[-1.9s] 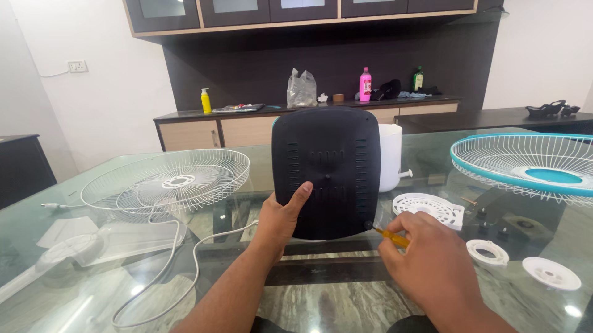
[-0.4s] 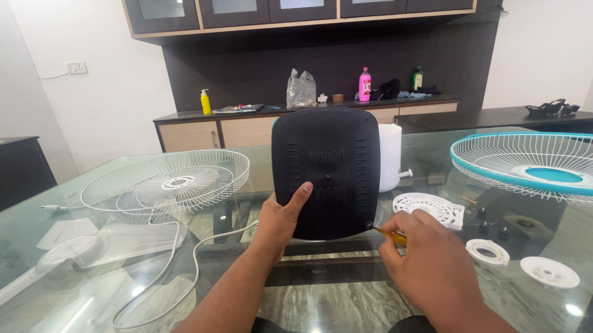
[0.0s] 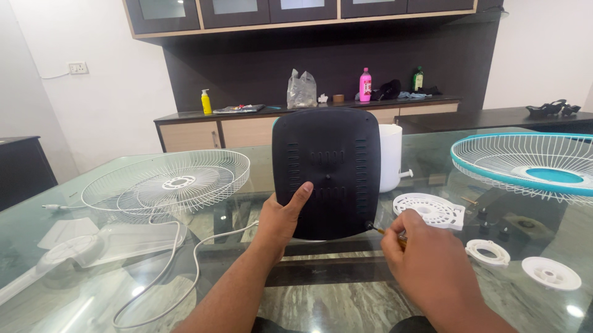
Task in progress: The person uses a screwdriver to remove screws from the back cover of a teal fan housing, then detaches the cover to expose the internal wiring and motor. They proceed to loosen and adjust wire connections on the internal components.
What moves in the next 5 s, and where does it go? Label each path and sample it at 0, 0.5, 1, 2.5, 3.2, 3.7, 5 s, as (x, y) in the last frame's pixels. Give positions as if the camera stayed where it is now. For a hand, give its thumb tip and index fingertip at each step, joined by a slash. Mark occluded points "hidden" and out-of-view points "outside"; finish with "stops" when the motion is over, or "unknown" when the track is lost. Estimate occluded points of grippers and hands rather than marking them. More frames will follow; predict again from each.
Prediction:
yellow-handled screwdriver: (394, 236) (393, 233) (393, 234) (413, 209) (377, 205) stops
left hand: (309, 185)/(306, 193) (308, 184)/(306, 191) (309, 184)/(307, 190) (308, 186)/(305, 192) (308, 185)/(307, 191) (308, 185)/(307, 194) (341, 201)/(340, 191)
right hand: (392, 238)/(402, 238) (392, 229)/(397, 232) (392, 228)/(402, 236) (408, 220)/(417, 203) (363, 228)/(382, 225) (369, 230)/(377, 223) (354, 222)/(362, 216)

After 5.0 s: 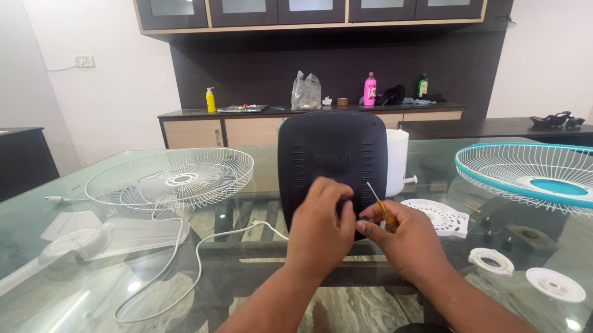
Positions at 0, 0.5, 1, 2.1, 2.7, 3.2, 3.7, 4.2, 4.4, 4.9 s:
yellow-handled screwdriver: (383, 207) (386, 206) (383, 206) (372, 220) (370, 223) (375, 219) (379, 214) (379, 213) (381, 213) (450, 229)
left hand: (348, 204)/(348, 194) (354, 221)/(355, 217) (351, 219)/(354, 222) (354, 235)/(353, 240) (356, 240)/(351, 240) (358, 231)/(359, 235) (360, 225)/(361, 227) (356, 224)/(353, 217) (358, 226)/(354, 219) (404, 254)/(397, 250)
right hand: (359, 226)/(367, 220) (362, 219)/(362, 220) (361, 223)/(360, 224) (361, 241)/(364, 237) (360, 245)/(365, 241) (368, 235)/(369, 233) (368, 229)/(372, 228) (362, 229)/(370, 229) (366, 226)/(375, 229) (435, 242)/(445, 242)

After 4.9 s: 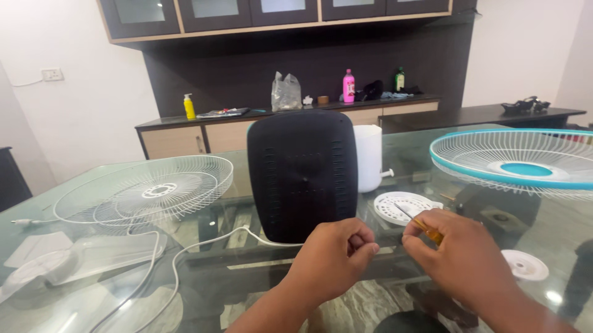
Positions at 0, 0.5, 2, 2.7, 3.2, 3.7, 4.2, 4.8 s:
yellow-handled screwdriver: (419, 223) (529, 214) (563, 207) (375, 170) (386, 181) (379, 184) (382, 187) (382, 188)
left hand: (376, 251)/(369, 248) (494, 258)/(483, 247) (466, 231)/(457, 225) (274, 167)/(273, 168) (254, 185)/(248, 178) (254, 189)/(251, 189) (268, 192)/(252, 199) (271, 191)/(251, 199)
right hand: (405, 237)/(415, 235) (517, 227)/(528, 230) (538, 216)/(542, 217) (358, 185)/(363, 187) (365, 189)/(373, 181) (357, 195)/(366, 191) (355, 199)/(367, 203) (356, 194)/(371, 205)

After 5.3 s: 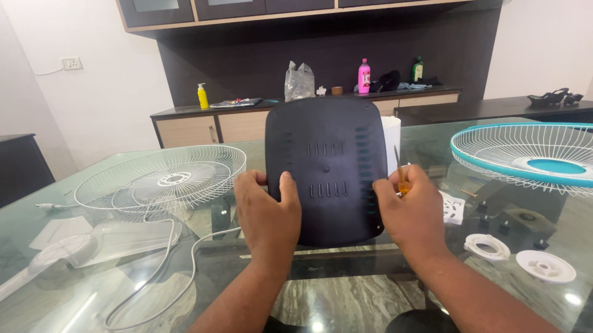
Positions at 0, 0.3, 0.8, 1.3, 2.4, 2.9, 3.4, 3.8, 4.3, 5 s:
yellow-handled screwdriver: (401, 176) (410, 174) (439, 171) (447, 166) (316, 220) (266, 233) (268, 240) (268, 243) (270, 242) (287, 219)
black vented base cover: (325, 170) (328, 157) (340, 133) (334, 156) (217, 252) (110, 285) (63, 298) (67, 282) (76, 269) (57, 271)
left hand: (286, 175)/(265, 179) (286, 173)/(264, 157) (268, 157)/(289, 154) (243, 160)/(275, 166) (149, 267)/(172, 239) (28, 312)/(37, 292) (4, 326)/(22, 300) outside (1, 292)/outside (175, 163)/(155, 148)
right hand: (379, 182)/(390, 188) (386, 180)/(393, 165) (401, 158)/(409, 151) (429, 152)/(404, 176) (292, 226)/(299, 217) (274, 245)/(264, 227) (279, 256)/(253, 236) (285, 266)/(254, 241) (286, 262)/(256, 236) (301, 240)/(271, 214)

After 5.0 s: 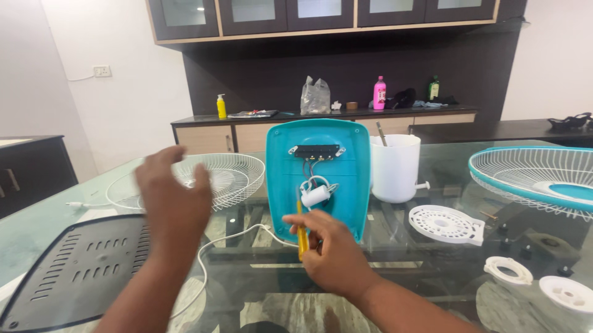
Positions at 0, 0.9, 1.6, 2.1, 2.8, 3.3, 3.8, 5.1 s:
yellow-handled screwdriver: (302, 229) (347, 203) (350, 185) (341, 182) (345, 167) (342, 170) (338, 169) (342, 174)
teal fan housing: (318, 180) (343, 190) (348, 197) (346, 198) stops
left hand: (199, 170)/(182, 154) (295, 160)/(295, 163) (309, 168)/(313, 177) (309, 169)/(312, 175) (310, 169)/(310, 168) stops
right hand: (314, 250)/(286, 223) (331, 193)/(331, 186) (333, 182)/(335, 172) (321, 181)/(325, 169) (330, 169)/(341, 156) (324, 172)/(333, 168) (324, 178)/(332, 168) (328, 178)/(340, 174)

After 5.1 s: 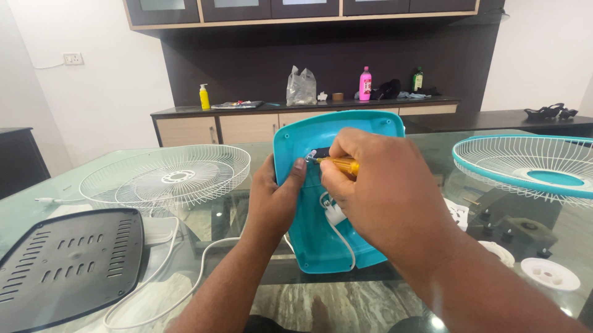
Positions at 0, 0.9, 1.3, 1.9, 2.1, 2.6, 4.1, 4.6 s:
yellow-handled screwdriver: (338, 164) (337, 164) (347, 177) (337, 175) (344, 173) (347, 170) (342, 172) (342, 168)
right hand: (324, 168)/(336, 164) (326, 168)/(334, 166) (329, 167)/(348, 184) (327, 180)/(319, 167) (319, 166)/(322, 163) (326, 166)/(333, 176) (323, 157)/(341, 177) (327, 170)/(339, 174)

